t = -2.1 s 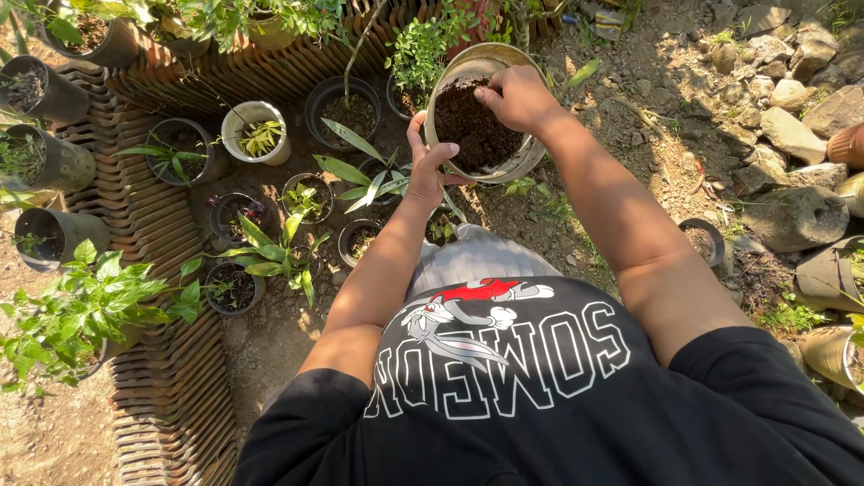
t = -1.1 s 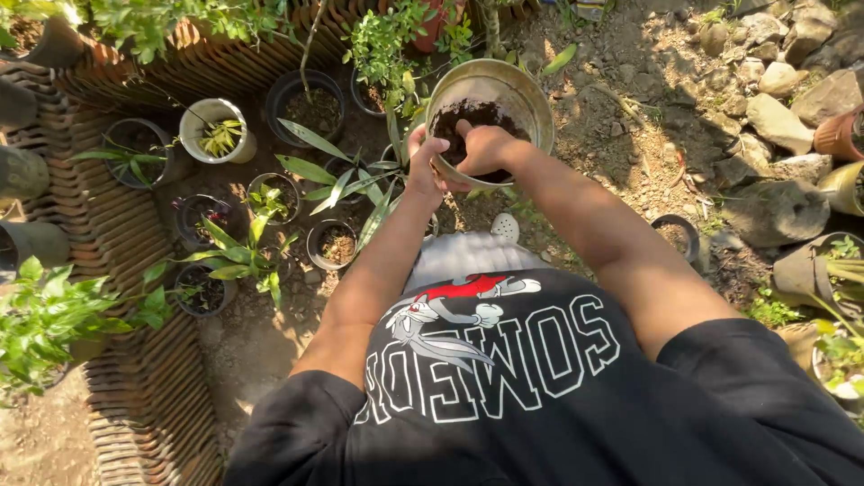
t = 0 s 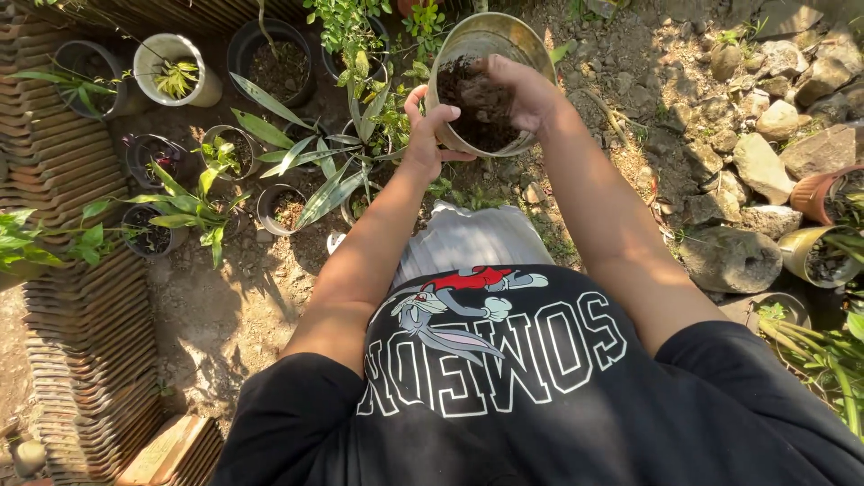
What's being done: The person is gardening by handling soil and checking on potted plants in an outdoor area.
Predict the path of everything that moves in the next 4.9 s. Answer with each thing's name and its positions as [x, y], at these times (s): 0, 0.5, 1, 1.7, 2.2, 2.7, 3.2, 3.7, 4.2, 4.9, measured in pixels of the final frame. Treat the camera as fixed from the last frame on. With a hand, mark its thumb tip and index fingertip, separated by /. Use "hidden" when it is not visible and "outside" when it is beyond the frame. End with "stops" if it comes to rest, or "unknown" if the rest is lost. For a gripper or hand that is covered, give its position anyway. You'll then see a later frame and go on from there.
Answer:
beige plastic pot with soil: [493, 85] [487, 99] [458, 114] [459, 107] [436, 86] [432, 89] [443, 93] [425, 93] [409, 108] [393, 64]
left hand: [453, 111]/[429, 89] [448, 124]/[423, 99] [422, 140]/[395, 114] [426, 123]/[404, 111] [415, 100]/[384, 97] [409, 106]/[383, 106] [423, 116]/[389, 102] [392, 109]/[362, 94] [374, 127]/[355, 120] [367, 85]/[347, 97]
right hand: [487, 60]/[471, 69] [466, 85]/[471, 69] [428, 132]/[428, 101] [447, 101]/[446, 107] [520, 59]/[512, 64] [524, 101]/[521, 103] [459, 102]/[442, 85] [390, 142]/[404, 108] [386, 122]/[392, 122] outside

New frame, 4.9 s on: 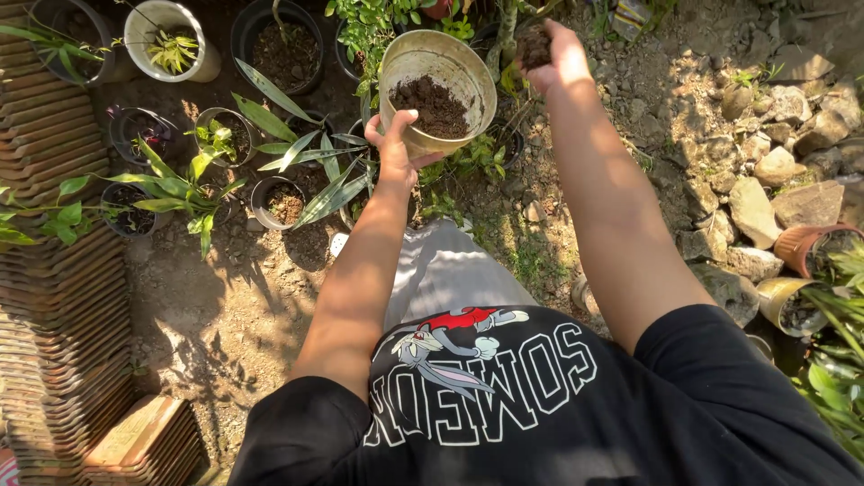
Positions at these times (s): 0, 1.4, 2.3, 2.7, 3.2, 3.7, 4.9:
beige plastic pot with soil: [437, 90] [427, 106] [237, 129] [228, 115] [234, 121] [195, 101] [211, 93]
left hand: [411, 112]/[382, 114] [393, 128]/[362, 114] [220, 154]/[196, 156] [196, 139]/[187, 138] [203, 140]/[188, 121] [160, 138]/[146, 103] [187, 132]/[185, 127]
right hand: [546, 18]/[533, 24] [404, 168]/[413, 141] [364, 129]/[369, 128] [362, 74]/[364, 68] [277, 105]/[277, 92] [250, 140]/[238, 115] [223, 90]/[235, 80]

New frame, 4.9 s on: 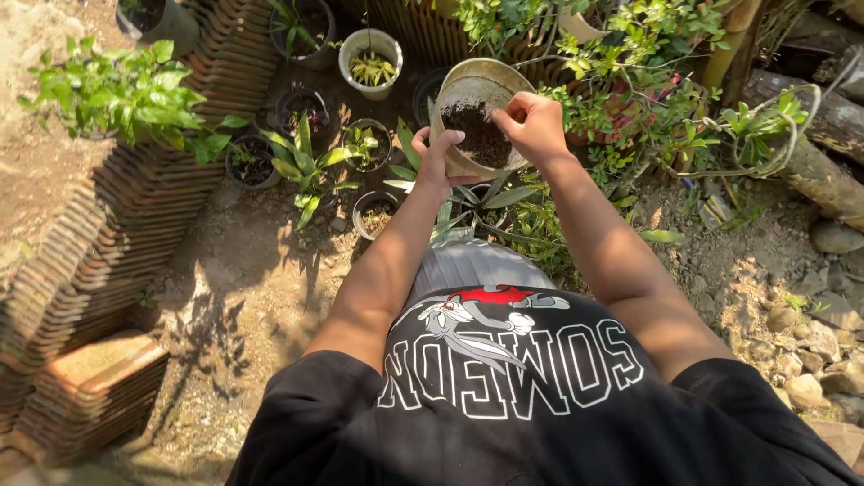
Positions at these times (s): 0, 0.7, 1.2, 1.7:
beige plastic pot with soil: [483, 119] [407, 186] [382, 191] [278, 215]
left hand: [459, 136]/[433, 130] [395, 210]/[368, 214] [329, 259]/[337, 257] outside
right hand: [494, 121]/[502, 119] [444, 161]/[465, 155] [421, 203]/[431, 226] [308, 225]/[315, 240]

